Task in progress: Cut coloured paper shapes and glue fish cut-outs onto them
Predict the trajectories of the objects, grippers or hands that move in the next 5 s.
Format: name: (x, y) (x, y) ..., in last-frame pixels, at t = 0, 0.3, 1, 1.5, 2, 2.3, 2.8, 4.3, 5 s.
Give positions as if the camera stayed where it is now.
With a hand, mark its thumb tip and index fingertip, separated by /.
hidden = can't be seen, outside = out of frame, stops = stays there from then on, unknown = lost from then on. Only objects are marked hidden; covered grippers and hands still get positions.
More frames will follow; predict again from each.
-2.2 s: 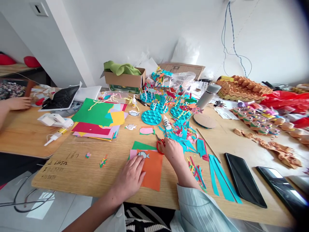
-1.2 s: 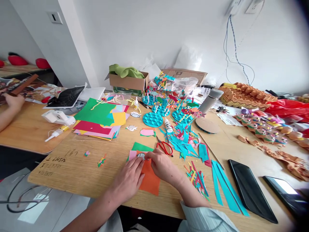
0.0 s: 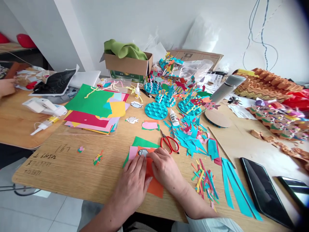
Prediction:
clear pen with black ends: hidden hidden hidden hidden (179, 131) (182, 130) (190, 133) (168, 134) (154, 135)
right hand: (155, 159)/(148, 161) (151, 162)/(150, 165) (158, 160)/(151, 155) (182, 135)/(181, 137) (179, 130)/(180, 132) (184, 126)/(186, 122) (190, 133)/(181, 129) (165, 145)/(166, 127) (156, 132)/(149, 136)

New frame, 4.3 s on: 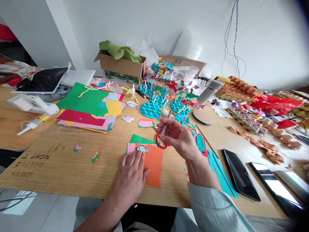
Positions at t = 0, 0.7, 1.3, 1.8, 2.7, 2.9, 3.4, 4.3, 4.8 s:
clear pen with black ends: (165, 127) (151, 131) (153, 136) stops
left hand: (146, 167)/(145, 154) (146, 165)/(145, 153) (146, 165)/(145, 154) (146, 165)/(145, 153) (146, 165)/(145, 153) (145, 165)/(145, 153) (146, 165)/(145, 153) (150, 164)/(146, 151) (152, 163)/(147, 152)
right hand: (162, 137)/(162, 122) (153, 127)/(146, 131) (143, 136)/(146, 139) (145, 137)/(146, 141) (143, 138)/(144, 142) (144, 138)/(144, 142) (146, 137)/(146, 141) stops

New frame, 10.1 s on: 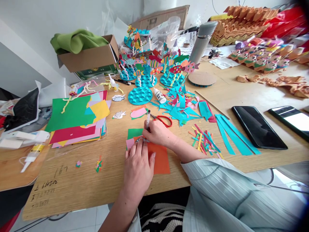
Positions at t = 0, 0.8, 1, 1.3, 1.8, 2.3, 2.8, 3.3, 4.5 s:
clear pen with black ends: (147, 123) (149, 123) (149, 123) (149, 121) (149, 121) (150, 120) (150, 120) (154, 121) (158, 122)
right hand: (146, 131)/(146, 134) (147, 132)/(145, 134) (147, 132)/(145, 134) (147, 132)/(146, 133) (148, 130)/(146, 132) (149, 130)/(148, 131) (149, 130)/(147, 131) (150, 132)/(149, 133) (152, 131)/(154, 132)

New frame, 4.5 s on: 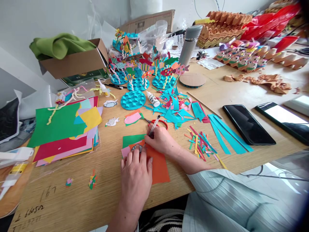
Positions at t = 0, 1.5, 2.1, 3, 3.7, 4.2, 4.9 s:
left hand: (147, 158)/(145, 150) (144, 159)/(145, 149) (140, 162)/(144, 149) stops
right hand: (148, 138)/(150, 138) (148, 138)/(150, 139) (148, 139)/(150, 139) (147, 140)/(149, 142) (147, 141)/(150, 143) (148, 142)/(152, 145) (149, 136)/(151, 137)

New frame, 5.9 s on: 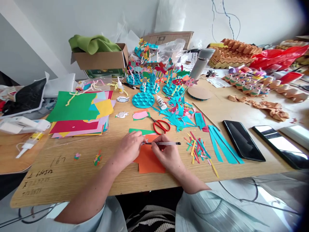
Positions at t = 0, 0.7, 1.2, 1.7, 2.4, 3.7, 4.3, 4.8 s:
clear pen with black ends: (164, 143) (161, 144) (161, 143) (162, 143) (163, 142) (161, 149) (162, 150) (164, 150)

